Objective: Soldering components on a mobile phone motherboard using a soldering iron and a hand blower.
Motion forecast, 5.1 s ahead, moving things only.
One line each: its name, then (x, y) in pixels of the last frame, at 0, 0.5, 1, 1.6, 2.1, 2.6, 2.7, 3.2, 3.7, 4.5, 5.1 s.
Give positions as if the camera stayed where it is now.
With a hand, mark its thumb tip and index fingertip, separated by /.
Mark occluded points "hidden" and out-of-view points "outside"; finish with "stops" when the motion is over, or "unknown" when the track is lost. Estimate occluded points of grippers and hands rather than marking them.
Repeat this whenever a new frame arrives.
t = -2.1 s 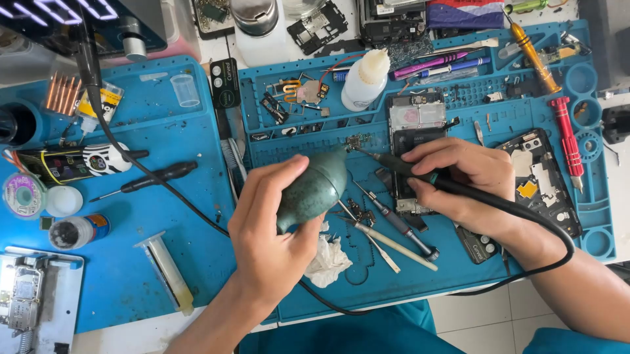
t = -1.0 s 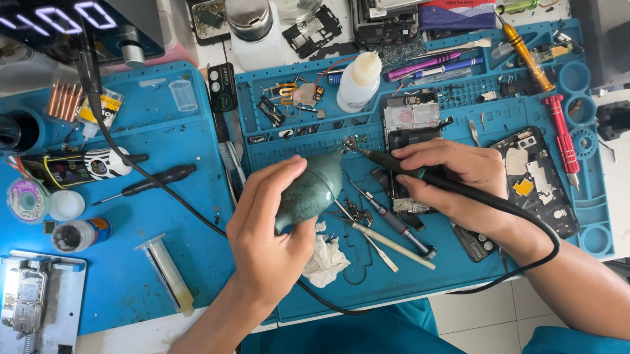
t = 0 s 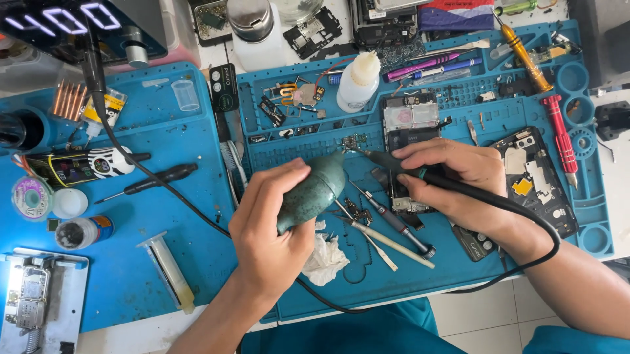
green rubber bulb blower: (313, 193) (313, 195) (304, 179) (306, 180) (310, 180) (310, 180) (310, 180) (309, 181) (308, 182) (312, 183) (316, 195)
left hand: (315, 195)/(307, 172) (308, 198)/(308, 178) (321, 192)/(292, 156) (329, 194)/(296, 154) (332, 196)/(298, 155) (332, 197)/(298, 155) (332, 198)/(298, 155) (332, 198)/(298, 155) (332, 198)/(296, 156) (334, 199)/(301, 156) (316, 200)/(312, 179)

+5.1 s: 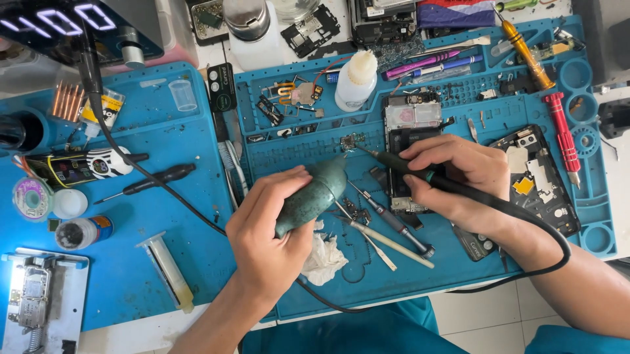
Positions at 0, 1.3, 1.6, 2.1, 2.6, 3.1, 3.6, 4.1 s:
green rubber bulb blower: (313, 196) (310, 185) (312, 194) (308, 184) (306, 183) (310, 188) (309, 187) (308, 193)
left hand: (314, 200)/(308, 179) (325, 198)/(299, 162) (321, 204)/(304, 175) (322, 197)/(297, 160) (330, 199)/(296, 160) (329, 201)/(301, 164) (329, 198)/(297, 163) (315, 198)/(302, 175)

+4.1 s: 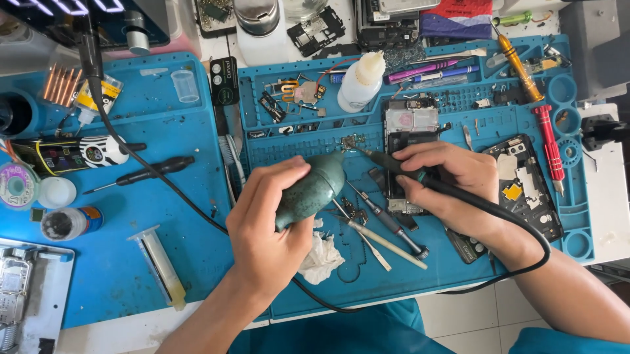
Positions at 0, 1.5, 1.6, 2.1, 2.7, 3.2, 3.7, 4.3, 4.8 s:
green rubber bulb blower: (311, 190) (312, 194) (311, 188) (310, 186) (303, 179) (306, 181) (306, 182) (306, 182) (310, 196)
left hand: (317, 196)/(307, 172) (315, 199)/(308, 177) (317, 195)/(301, 164) (321, 195)/(301, 162) (326, 194)/(293, 152) (330, 196)/(296, 152) (329, 198)/(296, 154) (331, 199)/(295, 156) (315, 202)/(306, 179)

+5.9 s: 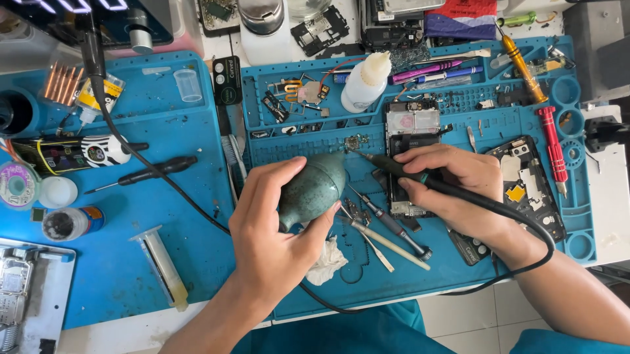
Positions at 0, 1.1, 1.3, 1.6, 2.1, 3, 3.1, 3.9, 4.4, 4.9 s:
black corded soldering iron: (424, 177) (431, 138) stops
left hand: (336, 203)/(305, 163) (323, 202)/(304, 172) (326, 197)/(299, 163) (330, 198)/(296, 156) (332, 201)/(299, 158) (334, 201)/(301, 156) (334, 200)/(301, 157) (334, 203)/(301, 158) (334, 201)/(301, 158) (327, 201)/(306, 172)
right hand: (401, 183)/(407, 172) (408, 153)/(407, 139) stops

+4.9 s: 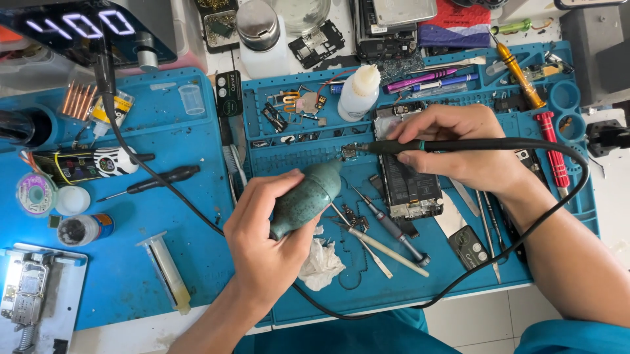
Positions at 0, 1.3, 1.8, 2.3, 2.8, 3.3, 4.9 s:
black corded soldering iron: (422, 146) (434, 155) (436, 156) (435, 154) (430, 158) (431, 156) (506, 258)
right hand: (401, 159)/(402, 144) (411, 164)/(416, 155) (412, 165)/(418, 157) (411, 165)/(417, 156) (409, 168)/(410, 157) (411, 168)/(412, 156) (480, 262)/(493, 243)

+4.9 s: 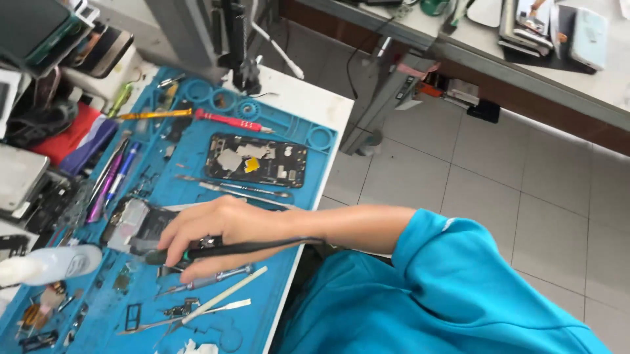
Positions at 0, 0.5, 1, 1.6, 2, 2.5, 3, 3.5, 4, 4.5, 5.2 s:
black corded soldering iron: (192, 255) (199, 271) (193, 278) (143, 308) (151, 309) (141, 303) (141, 301) (141, 304) (138, 307) (131, 314) (198, 266)
right hand: (179, 278)/(166, 264) (196, 284)/(176, 279) (174, 294)/(157, 287) (141, 320)/(128, 309) (152, 321)/(144, 313) (133, 316)/(127, 302) (136, 315)/(128, 303) (136, 318)/(127, 306) (135, 323)/(123, 311) (128, 329)/(116, 317) (204, 274)/(198, 254)

